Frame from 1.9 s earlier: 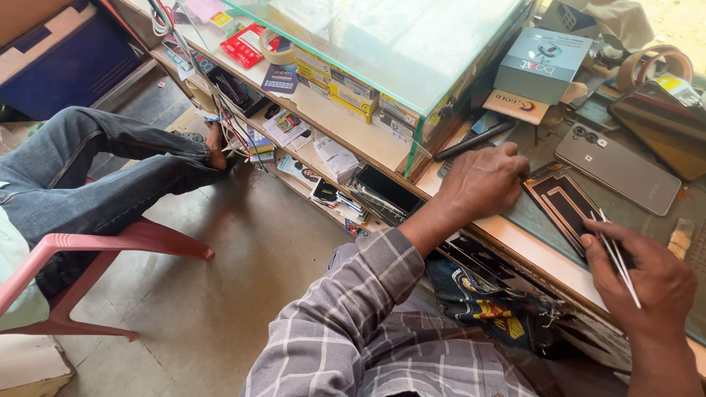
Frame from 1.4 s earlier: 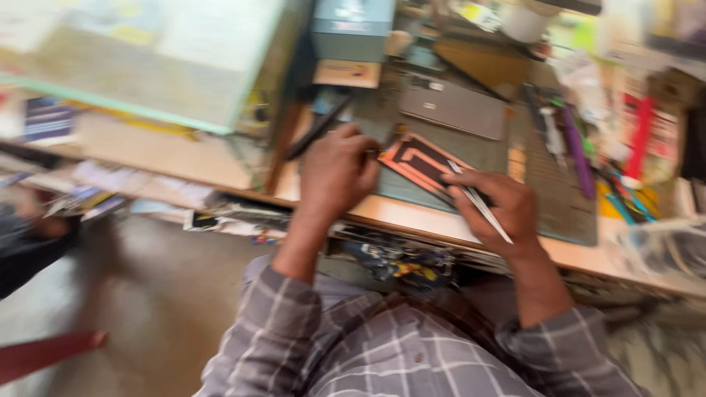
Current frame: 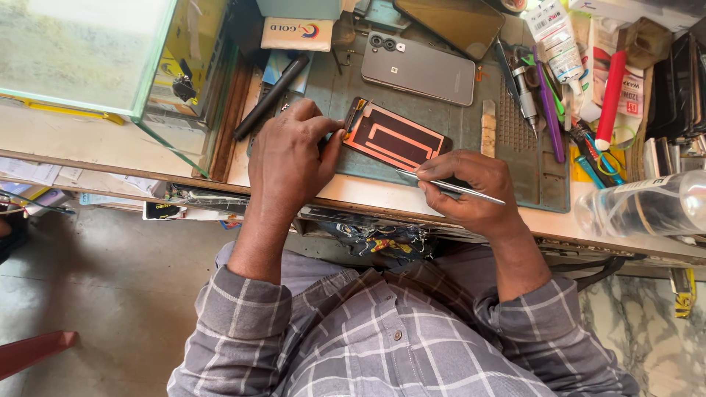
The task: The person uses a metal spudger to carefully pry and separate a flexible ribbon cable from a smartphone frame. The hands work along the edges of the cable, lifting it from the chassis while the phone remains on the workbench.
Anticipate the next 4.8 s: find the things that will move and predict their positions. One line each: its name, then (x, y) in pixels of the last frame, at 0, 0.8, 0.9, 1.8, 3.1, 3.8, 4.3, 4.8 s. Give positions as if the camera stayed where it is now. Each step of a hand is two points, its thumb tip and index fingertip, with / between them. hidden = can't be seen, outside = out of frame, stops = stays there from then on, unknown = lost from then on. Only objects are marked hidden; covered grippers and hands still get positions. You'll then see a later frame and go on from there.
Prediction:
metal tweezers: (455, 187) (439, 196) (438, 196) (435, 201) (425, 173) (414, 184) stops
left hand: (340, 134)/(340, 129) (339, 135)/(335, 135) (340, 134)/(335, 135) (340, 134)/(335, 135) (336, 118)/(335, 118) (342, 131)/(338, 132) stops
right hand: (422, 184)/(428, 176) (413, 188)/(415, 180) (413, 185)/(414, 182) (413, 188)/(411, 181) (395, 169)/(403, 163) (390, 175)/(398, 172) stops

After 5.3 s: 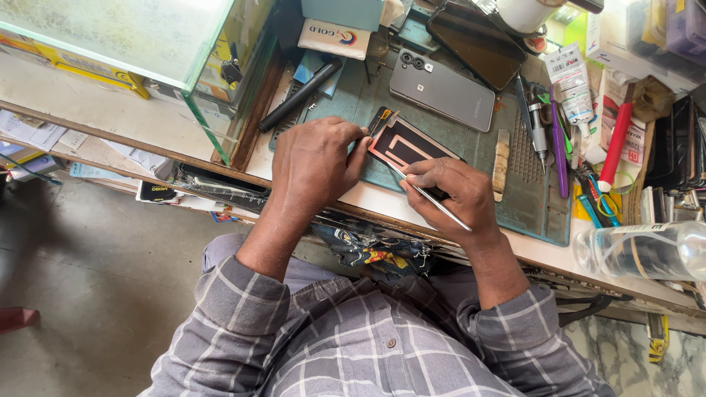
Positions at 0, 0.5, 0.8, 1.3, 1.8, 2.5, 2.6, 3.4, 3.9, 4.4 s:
metal tweezers: (428, 196) (429, 199) (427, 199) (425, 199) (424, 199) (439, 207) (439, 204) (440, 185) (434, 192) (447, 198)
left hand: (366, 140)/(361, 138) (366, 140)/(361, 137) (366, 140)/(360, 138) (366, 140)/(361, 139) (365, 140)/(360, 139) (388, 176)/(386, 165) (387, 178)/(379, 169) (360, 133)/(354, 128) (359, 137)/(357, 134) (359, 137)/(355, 135)
right hand: (404, 186)/(416, 186) (404, 186)/(417, 185) (404, 186)/(415, 185) (402, 186)/(412, 184) (402, 186)/(408, 186) (403, 196)/(412, 189) (403, 201)/(412, 190) (412, 175)/(420, 163) (409, 181)/(415, 166) (414, 184)/(421, 178)

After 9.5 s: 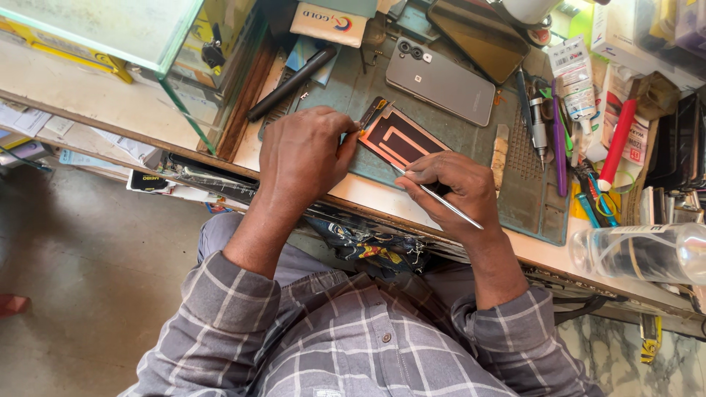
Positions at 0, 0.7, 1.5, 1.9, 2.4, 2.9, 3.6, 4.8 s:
left hand: (354, 134)/(351, 132) (353, 135)/(350, 131) (354, 135)/(351, 131) (354, 133)/(352, 130) (356, 134)/(352, 131) (356, 132)/(355, 125) (356, 135)/(357, 128) (372, 138)/(364, 136)
right hand: (401, 181)/(412, 181) (405, 179)/(416, 181) (406, 179)/(416, 179) (407, 179)/(417, 179) (400, 181)/(410, 177) (400, 181)/(412, 176) (404, 181)/(418, 175) (412, 181)/(423, 172)

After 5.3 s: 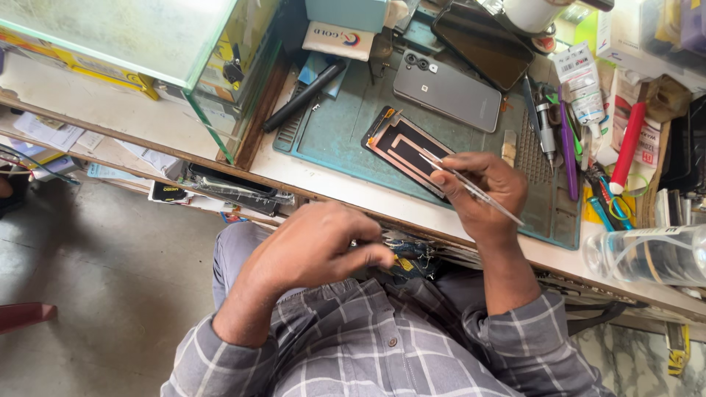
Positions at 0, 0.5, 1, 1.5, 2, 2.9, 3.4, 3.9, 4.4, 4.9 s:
metal tweezers: (472, 189) (489, 190) (481, 213) (493, 220) (489, 219) (492, 220) (488, 221) (484, 219) (486, 222) (482, 216)
left hand: (385, 251)/(365, 244) (372, 168)/(357, 164) (365, 148)/(362, 135) stops
right hand: (436, 176)/(448, 164) (453, 177)/(461, 162) (446, 203)/(452, 197) (452, 207)/(463, 205) (448, 203)/(460, 203) (450, 206)/(460, 203) (447, 205)/(458, 203) (443, 202)/(454, 201) (446, 204)/(456, 204) (442, 203)/(451, 199)

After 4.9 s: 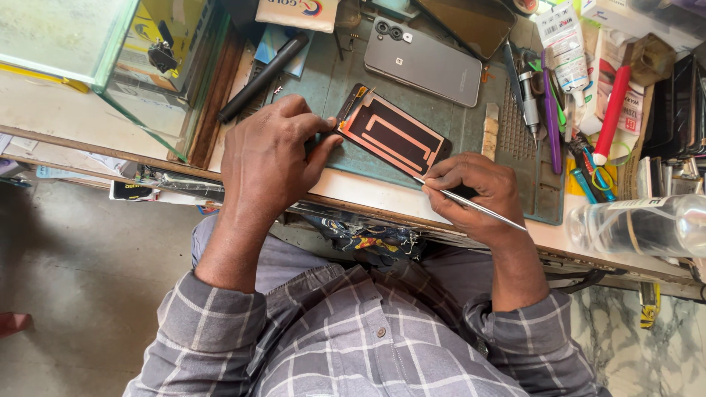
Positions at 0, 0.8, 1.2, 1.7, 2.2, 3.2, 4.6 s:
left hand: (338, 138)/(329, 126) (338, 139)/(328, 126) (338, 139)/(327, 125) (336, 139)/(328, 125) (338, 139)/(330, 125) (339, 138)/(330, 126) (420, 181)/(413, 170)

